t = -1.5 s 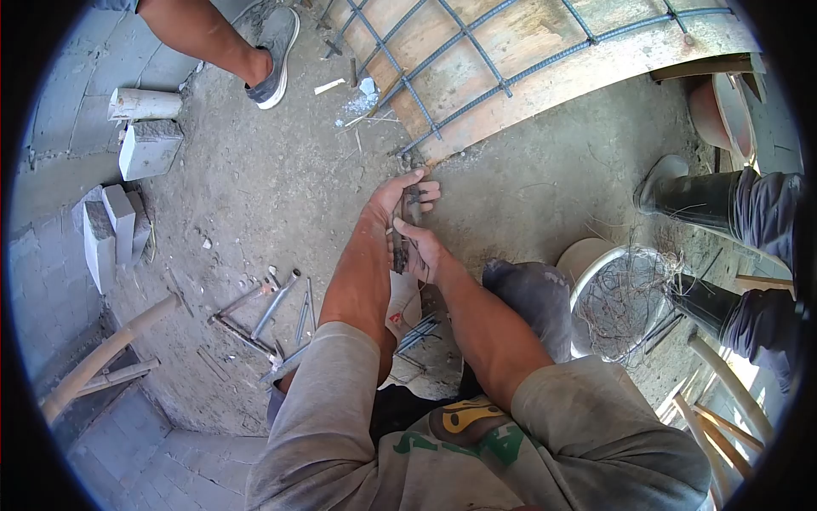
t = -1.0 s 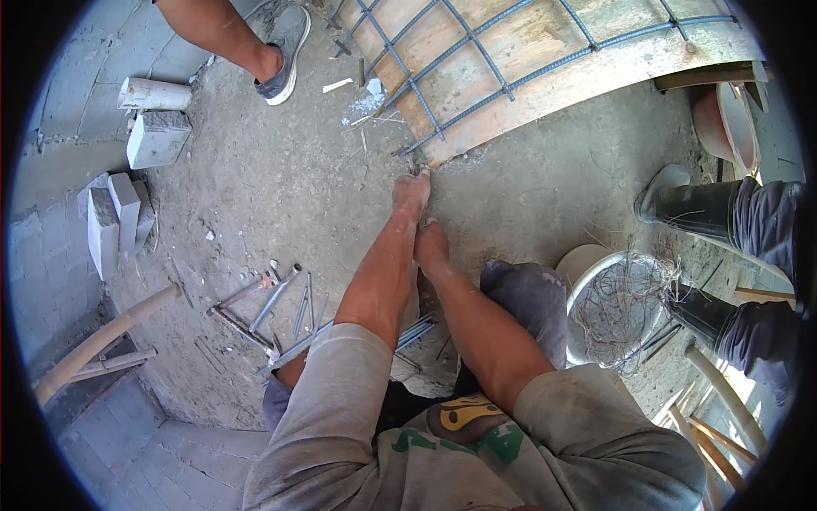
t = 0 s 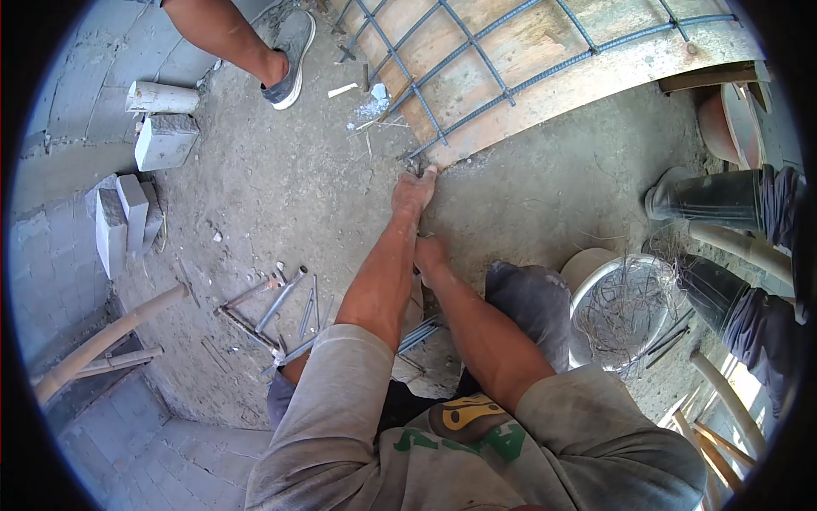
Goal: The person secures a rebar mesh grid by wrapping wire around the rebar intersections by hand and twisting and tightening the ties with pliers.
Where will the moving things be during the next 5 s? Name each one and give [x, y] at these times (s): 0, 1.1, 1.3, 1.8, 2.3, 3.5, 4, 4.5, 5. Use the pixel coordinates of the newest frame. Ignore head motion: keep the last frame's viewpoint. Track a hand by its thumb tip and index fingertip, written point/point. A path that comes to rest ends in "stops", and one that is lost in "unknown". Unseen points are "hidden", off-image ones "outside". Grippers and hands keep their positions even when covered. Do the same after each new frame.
long metal pliers: [419, 227] [400, 209] [394, 199] [483, 179] [519, 203] stops
thin tie wire strand: hidden hidden hidden [367, 232] [360, 149] [312, 154] [294, 174] [423, 102] [421, 178]
left hand: [431, 172]/[413, 183] [420, 176]/[403, 190] [415, 164]/[380, 153] [415, 181]/[407, 183] [382, 98]/[385, 108] [345, 118]/[348, 114] [326, 121]/[333, 119] [347, 194]/[350, 207] [402, 188]/[406, 192]
right hand: [404, 231]/[407, 244] [392, 236]/[404, 231] [390, 224]/[386, 212] [504, 229]/[500, 214] [544, 231]/[577, 213] [362, 147]/[373, 147] [291, 196]/[294, 206] [384, 120]/[371, 130] [442, 172]/[433, 174]

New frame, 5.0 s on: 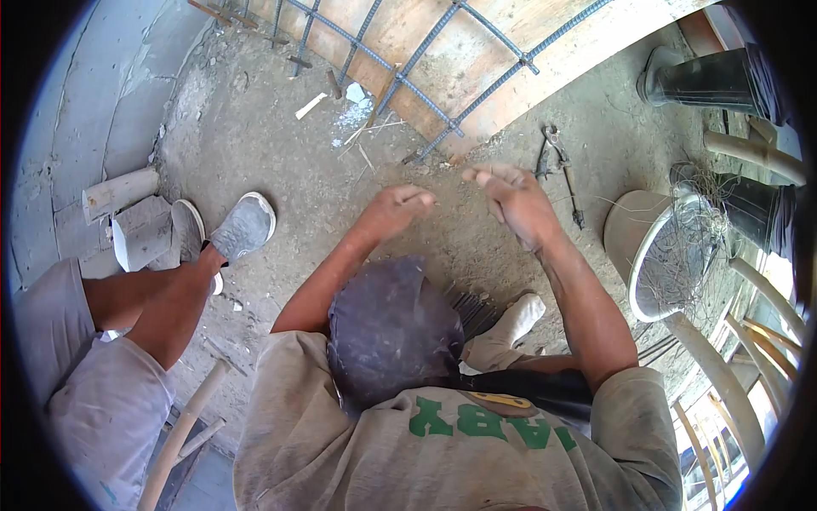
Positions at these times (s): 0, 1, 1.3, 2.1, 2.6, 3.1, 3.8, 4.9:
thin tie wire strand: [449, 183] [429, 164] [430, 156] [424, 167] [425, 183] [421, 190] [420, 179] [427, 212]
left hand: [429, 200]/[430, 199] [401, 143]/[399, 147] [421, 140]/[415, 149] [406, 150]/[408, 161] [418, 162]/[419, 174] [422, 161]/[423, 178] [422, 176]/[424, 184] [439, 163]/[424, 167]
right hand: [481, 175]/[467, 178] [464, 182]/[461, 177] [448, 168]/[443, 163] [440, 179]/[436, 175] [432, 188]/[425, 183] [417, 210]/[421, 197] [420, 165]/[430, 167] [420, 173]/[419, 173]

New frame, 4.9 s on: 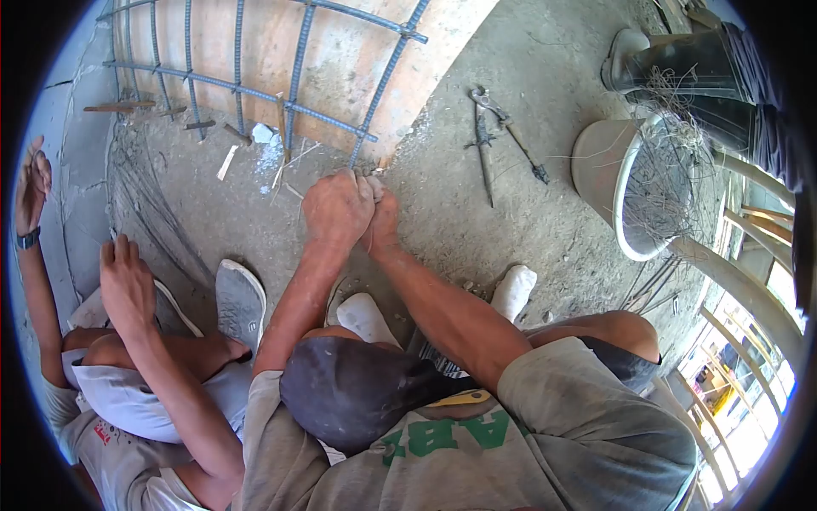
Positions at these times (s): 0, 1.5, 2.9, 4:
long metal pliers: [498, 137] [411, 216] [402, 221] [395, 239]
thin tie wire strand: [371, 230] [371, 221] [386, 227] [449, 236]
left hand: [363, 178]/[350, 187] [362, 196]/[376, 208] [385, 202]/[390, 216] [381, 184]/[386, 196]
right hand: [353, 191]/[352, 191] [432, 237]/[427, 210] [406, 243]/[414, 212] [412, 275]/[428, 254]

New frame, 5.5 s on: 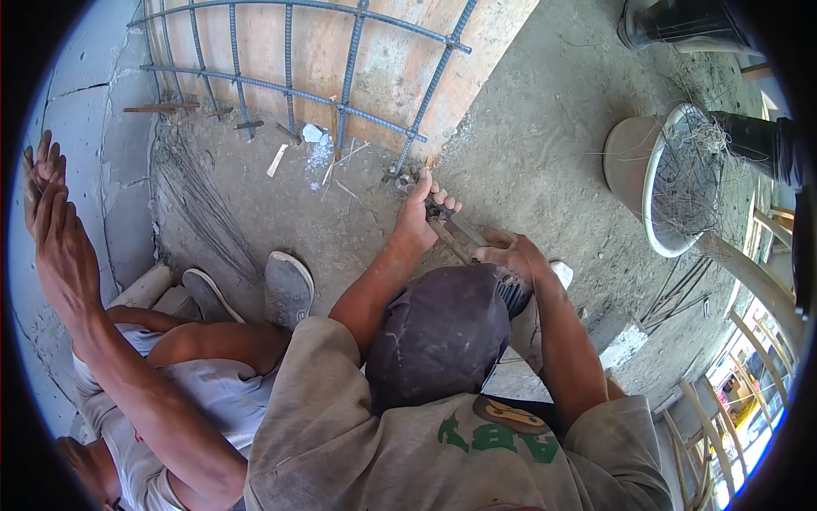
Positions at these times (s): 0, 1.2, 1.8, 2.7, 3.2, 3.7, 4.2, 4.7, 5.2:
long metal pliers: [454, 230] [450, 228] [445, 230] [451, 224] [455, 223] [456, 222] [448, 228] [442, 226] [436, 225]
thin tie wire strand: hidden [450, 251] [436, 240] [416, 222] [411, 231] [405, 246] [404, 223] stops
left hand: [422, 171]/[433, 189] [420, 174]/[432, 187] [424, 181]/[432, 188] [414, 196]/[423, 203] [409, 200]/[416, 205] [402, 202]/[406, 199] [404, 199]/[406, 200] [401, 200]/[403, 205] [401, 201]/[402, 207]
right hand: [488, 247]/[488, 242] [465, 258]/[477, 230] [454, 261]/[466, 242] [456, 261]/[458, 237] [459, 250]/[455, 239] [460, 255]/[461, 236] [453, 262]/[454, 239] [443, 256]/[451, 248] [440, 259]/[451, 261]

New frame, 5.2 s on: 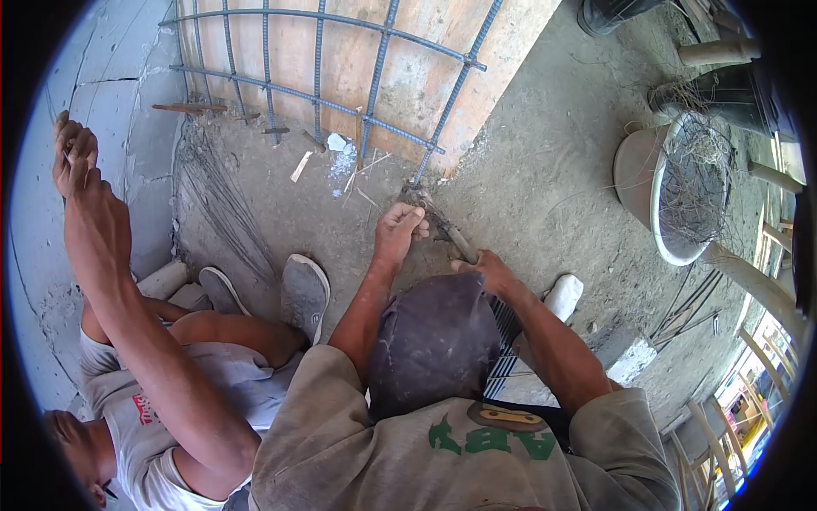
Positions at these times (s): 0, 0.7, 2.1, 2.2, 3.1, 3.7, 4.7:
long metal pliers: [452, 234] [503, 227] [487, 237] stops
thin tie wire strand: [416, 227] [435, 217] [464, 162] [465, 162] [455, 148] [463, 183] [368, 179]
left hand: [419, 209]/[420, 215] [442, 217]/[436, 219] [345, 118]/[349, 109] [346, 120]/[348, 111] [344, 119]/[351, 111] [344, 129]/[343, 125] [355, 127]/[366, 137]
right hand: [454, 266]/[465, 270] [519, 252]/[528, 241] [406, 129]/[413, 121] [407, 131]/[414, 125] [402, 124]/[409, 117] [379, 146]/[384, 143] [371, 196]/[371, 189]

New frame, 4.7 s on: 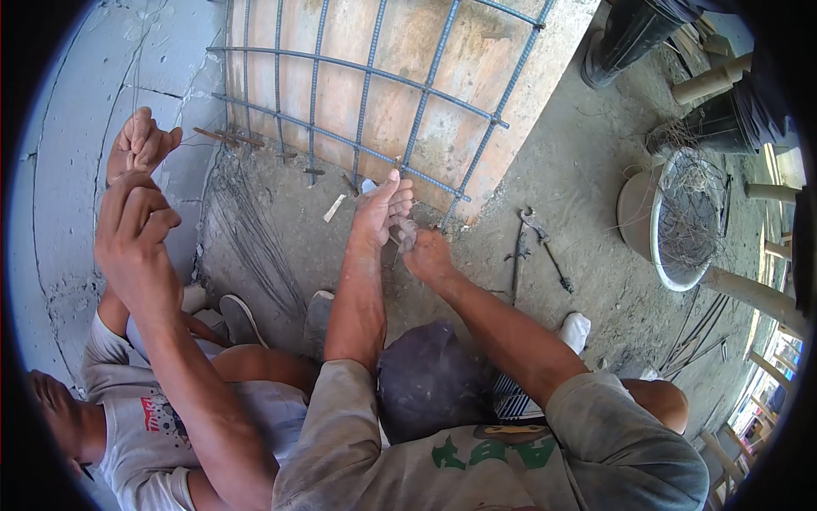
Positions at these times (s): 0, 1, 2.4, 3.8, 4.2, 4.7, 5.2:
long metal pliers: [532, 248] [510, 277] [412, 254] [416, 243] [421, 241] [413, 236] [419, 247]
thin tie wire strand: [401, 222] [400, 249] [390, 210] hidden hidden hidden hidden
left hand: [393, 173]/[401, 184] [393, 180]/[390, 181] [397, 182]/[393, 193] [413, 195]/[396, 198] [425, 197]/[405, 205] [428, 199]/[418, 219] [411, 193]/[423, 205]
right hand: [402, 238]/[401, 232] [506, 284]/[507, 270] [395, 225]/[392, 236] [438, 275]/[437, 266] [416, 257]/[417, 276] [401, 282]/[415, 276] [413, 270]/[406, 284]

